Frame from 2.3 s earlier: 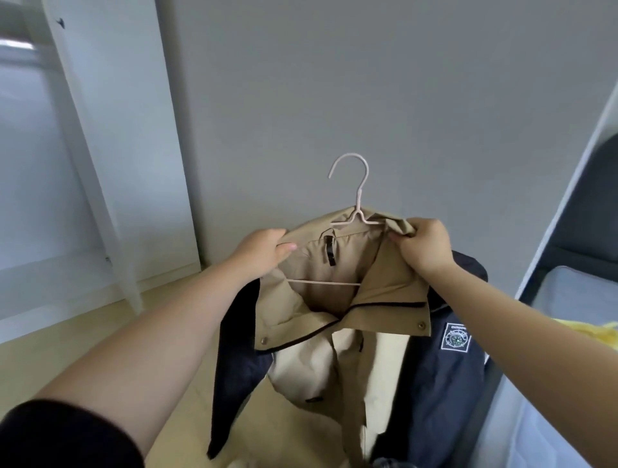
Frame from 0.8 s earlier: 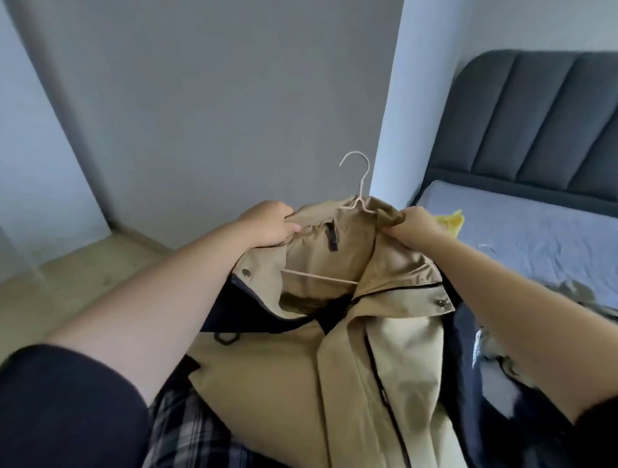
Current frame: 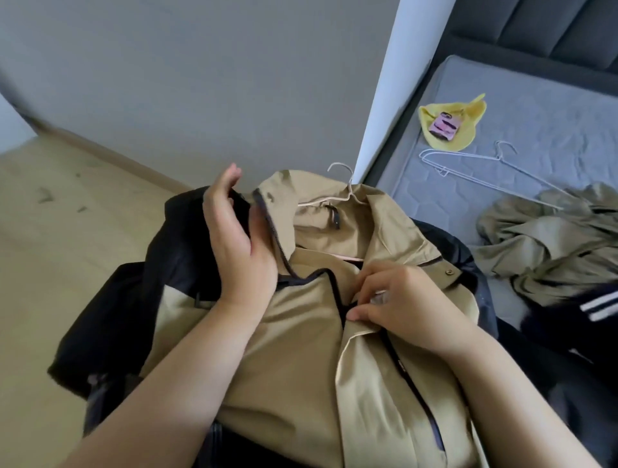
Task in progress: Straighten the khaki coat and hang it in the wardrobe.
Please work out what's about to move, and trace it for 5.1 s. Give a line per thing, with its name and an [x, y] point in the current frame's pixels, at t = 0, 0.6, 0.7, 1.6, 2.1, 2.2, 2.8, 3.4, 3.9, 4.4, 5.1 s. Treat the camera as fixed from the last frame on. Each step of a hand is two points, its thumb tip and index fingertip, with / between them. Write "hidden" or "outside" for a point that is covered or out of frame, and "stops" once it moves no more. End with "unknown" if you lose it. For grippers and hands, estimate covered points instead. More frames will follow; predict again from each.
khaki and black coat on a hanger: [309, 333] [304, 325] [304, 323] [300, 330] [303, 328] [303, 327] [305, 330] [306, 318] [301, 322] [301, 328] [309, 314]
left hand: [256, 201]/[238, 168] [362, 335]/[324, 354] [356, 338]/[324, 353] [361, 347]/[332, 346] [366, 343]/[321, 336] [363, 341]/[326, 335] [363, 343]/[329, 334] [360, 327]/[326, 336] [369, 294]/[314, 305] [333, 304]/[309, 302] [367, 225]/[323, 238]
right hand: [345, 318]/[357, 314] [359, 306]/[355, 304] [355, 314]/[345, 311] [359, 318]/[358, 328] [358, 313]/[367, 325] [357, 301]/[355, 310] [350, 297]/[350, 296] [367, 254]/[367, 265] [366, 250]/[372, 263] [369, 250]/[375, 259] [367, 191]/[371, 204]

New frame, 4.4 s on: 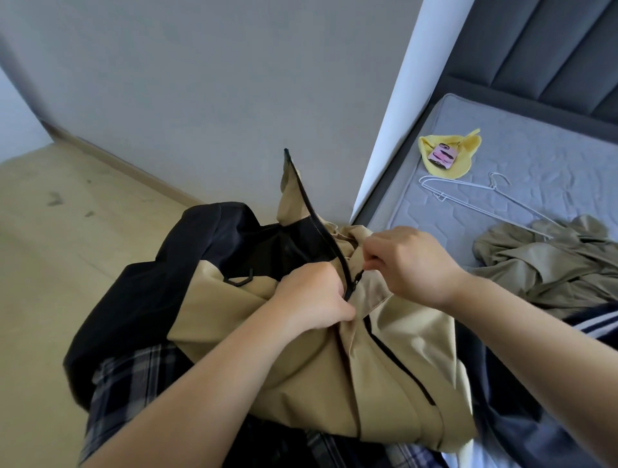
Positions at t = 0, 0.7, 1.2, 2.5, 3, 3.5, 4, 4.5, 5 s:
khaki and black coat on a hanger: [309, 328] [316, 316] [315, 319] [315, 317] [316, 252] outside outside outside outside
left hand: [340, 307]/[319, 303] [374, 235]/[333, 245] [350, 244]/[329, 248] [345, 245]/[328, 248] [331, 175]/[322, 195] unknown
right hand: [374, 259]/[380, 267] [374, 205]/[378, 216] [367, 216]/[376, 219] [377, 232]/[379, 239] [382, 98]/[390, 102] unknown

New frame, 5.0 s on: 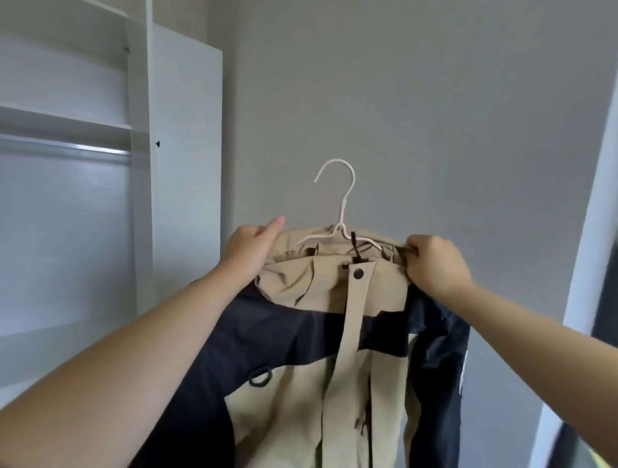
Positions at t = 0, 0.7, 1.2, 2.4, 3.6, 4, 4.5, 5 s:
khaki and black coat on a hanger: [333, 371] [315, 415] [296, 429] [201, 265] [2, 253] outside outside outside
left hand: [279, 217]/[260, 251] [286, 273]/[267, 288] [235, 291]/[235, 296] [138, 178]/[143, 178] outside outside outside outside
right hand: [413, 251]/[414, 262] [380, 281]/[392, 290] [357, 285]/[363, 286] [204, 183]/[214, 188] outside outside outside outside

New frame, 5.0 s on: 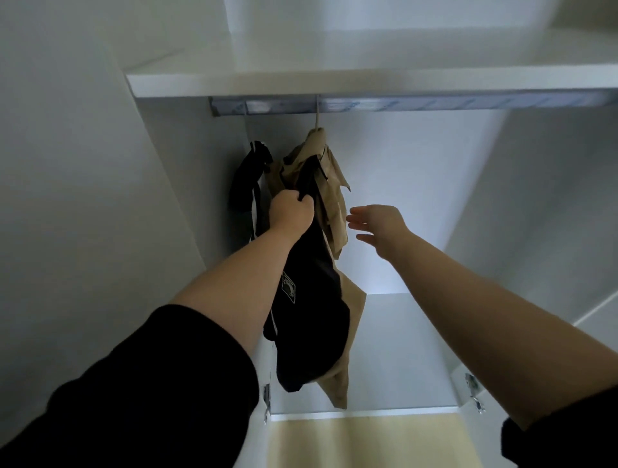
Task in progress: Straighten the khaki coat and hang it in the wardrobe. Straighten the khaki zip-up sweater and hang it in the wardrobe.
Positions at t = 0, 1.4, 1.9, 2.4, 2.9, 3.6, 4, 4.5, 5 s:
khaki and black coat on a hanger: [317, 275] [306, 283] [306, 283] [306, 283] hidden hidden hidden hidden hidden
left hand: [304, 200]/[301, 212] outside unknown
right hand: [358, 215]/[351, 215] outside unknown

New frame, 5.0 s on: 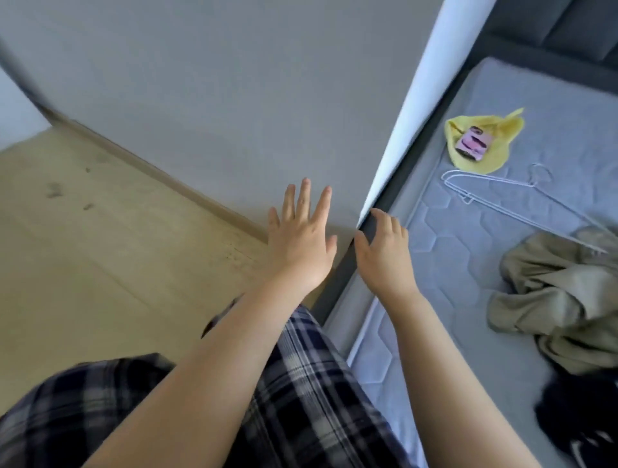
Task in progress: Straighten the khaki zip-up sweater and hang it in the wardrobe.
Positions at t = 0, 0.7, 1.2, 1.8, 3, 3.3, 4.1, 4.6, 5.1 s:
khaki zip-up sweater: [565, 299] [565, 299] [541, 305] [508, 305] [438, 285] [428, 283] [415, 288] stops
left hand: [335, 228]/[325, 179] [402, 311]/[400, 276] [385, 249]/[393, 259] [406, 287]/[390, 285] [353, 227]/[353, 239] [378, 241]/[356, 230] [325, 238]/[333, 218] [387, 254]/[405, 216] [364, 232]/[366, 236]
right hand: [360, 232]/[373, 207] [514, 307]/[579, 301] [431, 313]/[430, 310] [461, 310]/[451, 298] [374, 297]/[374, 303] [429, 295]/[465, 274] [412, 311]/[425, 299] [448, 296]/[436, 291] [475, 283]/[471, 261]

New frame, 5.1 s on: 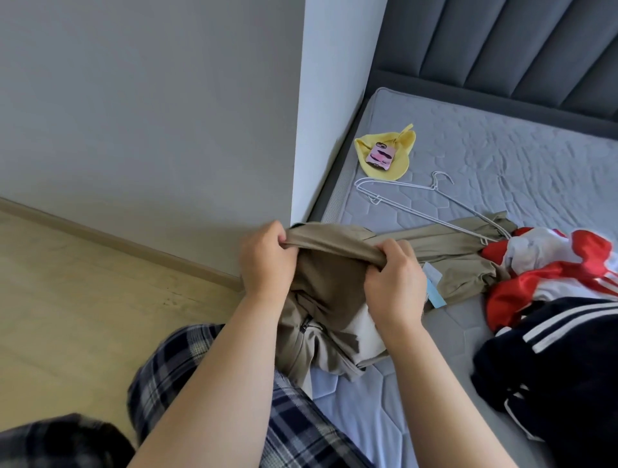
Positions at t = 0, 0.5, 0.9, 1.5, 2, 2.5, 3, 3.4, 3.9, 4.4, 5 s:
left hand: [280, 243]/[281, 246] [322, 261]/[324, 235] [314, 248]/[325, 236] [264, 233]/[273, 231] [278, 238]/[286, 242] [274, 235]/[285, 235] [270, 231]/[281, 225] [253, 234]/[264, 232] [271, 226]/[274, 248] [283, 250]/[288, 252] [264, 189]/[285, 184]
right hand: [383, 269]/[376, 250] [380, 267]/[381, 243] [368, 263]/[358, 261] [389, 304]/[379, 274] [406, 266]/[413, 284] [359, 273]/[348, 265] [365, 288]/[375, 272] [418, 267]/[417, 248] [395, 297]/[397, 293] [394, 287]/[390, 282] [394, 219]/[380, 209]

